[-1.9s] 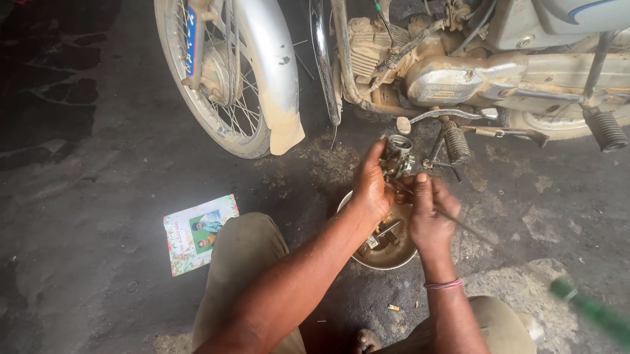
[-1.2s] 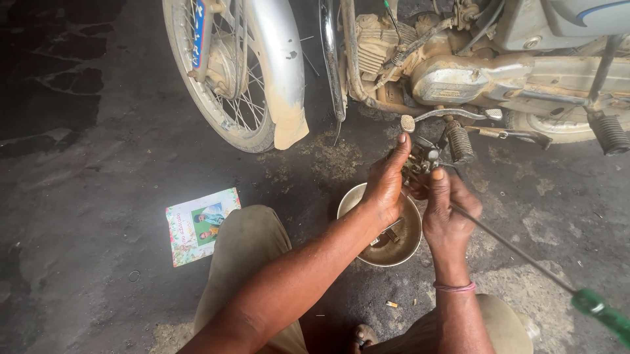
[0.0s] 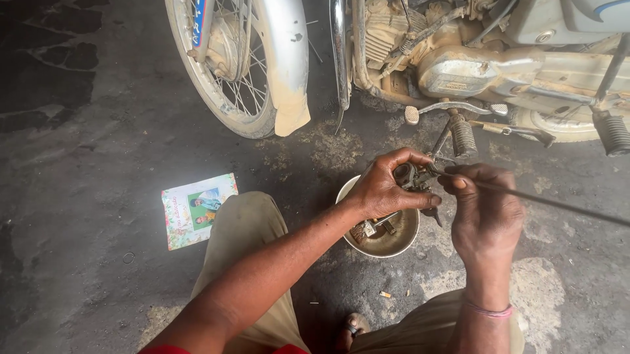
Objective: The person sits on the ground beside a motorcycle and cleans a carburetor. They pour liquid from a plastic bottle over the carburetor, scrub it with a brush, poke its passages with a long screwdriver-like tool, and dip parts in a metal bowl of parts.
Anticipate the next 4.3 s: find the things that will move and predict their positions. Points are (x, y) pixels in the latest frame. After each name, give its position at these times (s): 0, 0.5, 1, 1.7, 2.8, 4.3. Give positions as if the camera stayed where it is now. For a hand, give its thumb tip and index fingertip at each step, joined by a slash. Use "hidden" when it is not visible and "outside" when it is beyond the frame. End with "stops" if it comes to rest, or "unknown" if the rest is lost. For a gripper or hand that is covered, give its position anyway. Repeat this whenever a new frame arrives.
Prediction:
long green-handled screwdriver: (551, 203) (547, 185) (552, 183) (557, 186) (562, 177) (572, 201)
left hand: (434, 204)/(430, 169) (436, 197)/(423, 174) (435, 197)/(423, 175) (433, 196)/(422, 173) (434, 200)/(423, 177) (439, 203)/(425, 153)

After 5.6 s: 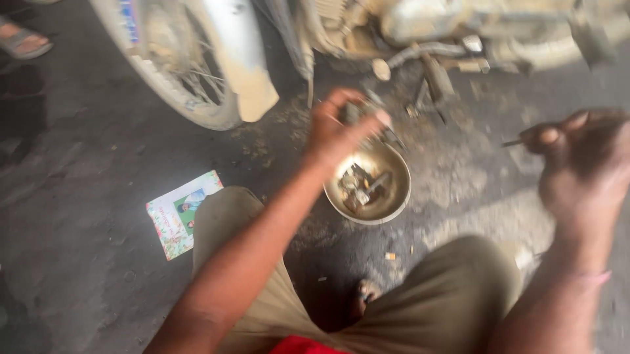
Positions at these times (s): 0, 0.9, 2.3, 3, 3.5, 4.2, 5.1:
metal carburetor: (364, 114) (368, 114) (357, 107) (355, 112) (359, 102) (369, 76) (365, 77)
long green-handled screwdriver: (605, 124) (367, 244) stops
flat dark hacksaw blade: hidden (367, 183) (413, 130) (414, 89) (408, 63) (462, 59) (457, 68)
left hand: (380, 118)/(362, 101) (375, 96)/(364, 93) (373, 105)/(355, 92) (375, 129)/(360, 101) (376, 120)/(361, 94) (388, 86)/(370, 42) (385, 92)/(363, 50)
right hand: (528, 138)/(539, 141) (375, 187)/(376, 185) (417, 151)/(414, 151) (375, 104)/(375, 95) (368, 87)/(370, 84) (389, 65)/(393, 55) (389, 72)/(392, 60)

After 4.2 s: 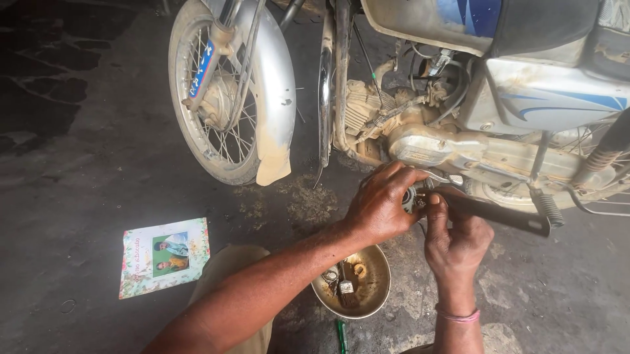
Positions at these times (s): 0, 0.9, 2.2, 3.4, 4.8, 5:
metal carburetor: (415, 199) (412, 198) (389, 208) (377, 205) (372, 177) (369, 184)
flat dark hacksaw blade: (489, 211) (483, 215) (449, 207) (427, 237) (412, 192) (409, 201)
left hand: (427, 210)/(422, 177) (425, 214)/(416, 180) (400, 222)/(397, 195) (388, 230)/(387, 202) (385, 194)/(382, 173) (382, 198)/(379, 179)
right hand: (435, 197)/(439, 192) (433, 201)/(436, 194) (410, 219)/(412, 210) (391, 205)/(391, 195) (393, 174)/(392, 167) (385, 182)/(384, 175)

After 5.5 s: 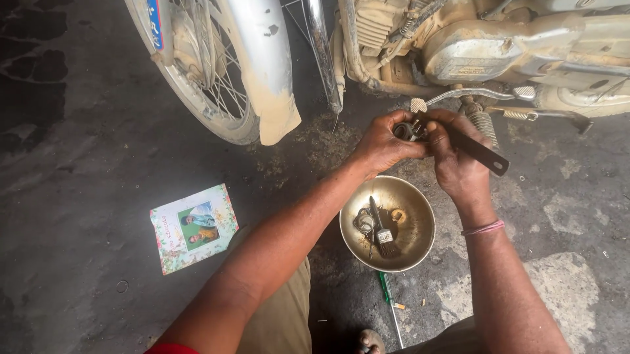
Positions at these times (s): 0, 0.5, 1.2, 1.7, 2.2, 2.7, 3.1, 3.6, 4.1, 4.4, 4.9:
metal carburetor: (409, 130) (404, 134) (408, 133) (402, 137) (403, 130) (400, 134) (405, 156) (406, 162) (409, 166) (404, 164) (413, 165)
flat dark hacksaw blade: (466, 145) (459, 146) (470, 143) (457, 144) (475, 143) (479, 133) (469, 142) (474, 136) (472, 144) (462, 145) (475, 142)
left hand: (427, 156)/(422, 128) (424, 158)/(419, 129) (421, 155)/(416, 131) (420, 159)/(414, 132) (391, 111)/(406, 119) (381, 107)/(398, 118) (393, 114)/(420, 136) (406, 118)/(424, 145) (410, 126)/(421, 144) (404, 122)/(417, 153) (404, 125)/(418, 149)
right hand: (431, 127)/(427, 120) (430, 128)/(426, 122) (425, 134)/(422, 125) (426, 132)/(423, 124) (437, 123)/(436, 117) (427, 132)/(429, 129) (417, 147)/(415, 135) (423, 140)/(422, 131) (423, 146)/(419, 141) (422, 151)/(418, 142) (421, 152)/(416, 143)

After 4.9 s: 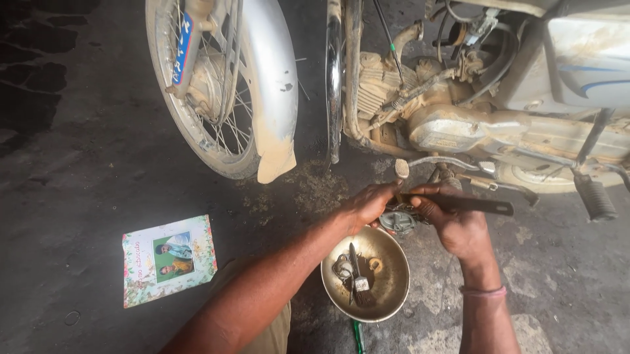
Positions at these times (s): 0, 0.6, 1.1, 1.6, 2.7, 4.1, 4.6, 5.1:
metal carburetor: (399, 216) (392, 189) (397, 192) (390, 191) (416, 195) (413, 200) (410, 202) (406, 207)
flat dark hacksaw blade: (457, 203) (466, 203) (474, 227) (443, 234) (486, 224) (476, 219) (485, 226) (460, 218)
left hand: (394, 180)/(403, 202) (387, 168)/(393, 185) (396, 187)/(403, 179) (384, 163)/(406, 174) (432, 226)/(426, 184) (422, 204)/(418, 185) (399, 176)/(411, 182) (409, 179)/(410, 193)
right hand: (411, 206)/(407, 197) (419, 202)/(416, 193) (432, 207)/(433, 194) (417, 210)/(415, 202) (443, 198)/(445, 189) (440, 196)/(439, 187) (449, 204)/(453, 196) (423, 208)/(424, 200)

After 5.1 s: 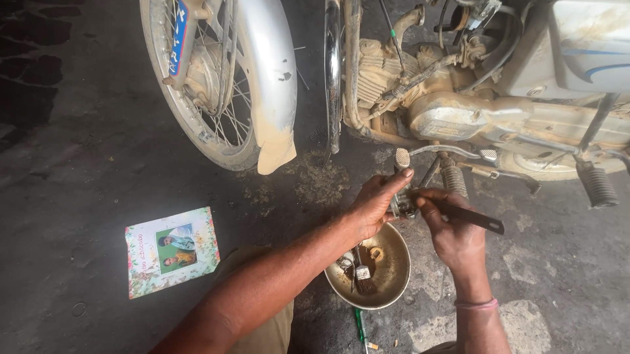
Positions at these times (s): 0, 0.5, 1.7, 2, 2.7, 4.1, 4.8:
metal carburetor: (404, 202) (402, 190) (399, 192) (398, 195) (408, 188) (404, 183) (402, 174)
flat dark hacksaw blade: (459, 212) (473, 219) (473, 209) (471, 208) (472, 218) (456, 217) (456, 215)
left hand: (407, 173)/(408, 187) (405, 173)/(403, 166) (412, 184)/(411, 173) (410, 190)/(408, 177) (425, 217)/(415, 170) (426, 204)/(406, 162) (418, 203)/(403, 168)
right hand: (422, 203)/(422, 195) (433, 195)/(436, 183) (437, 198)/(433, 189) (432, 196)/(428, 188) (440, 195)/(439, 184) (430, 194)/(430, 185) (436, 189)/(435, 182)

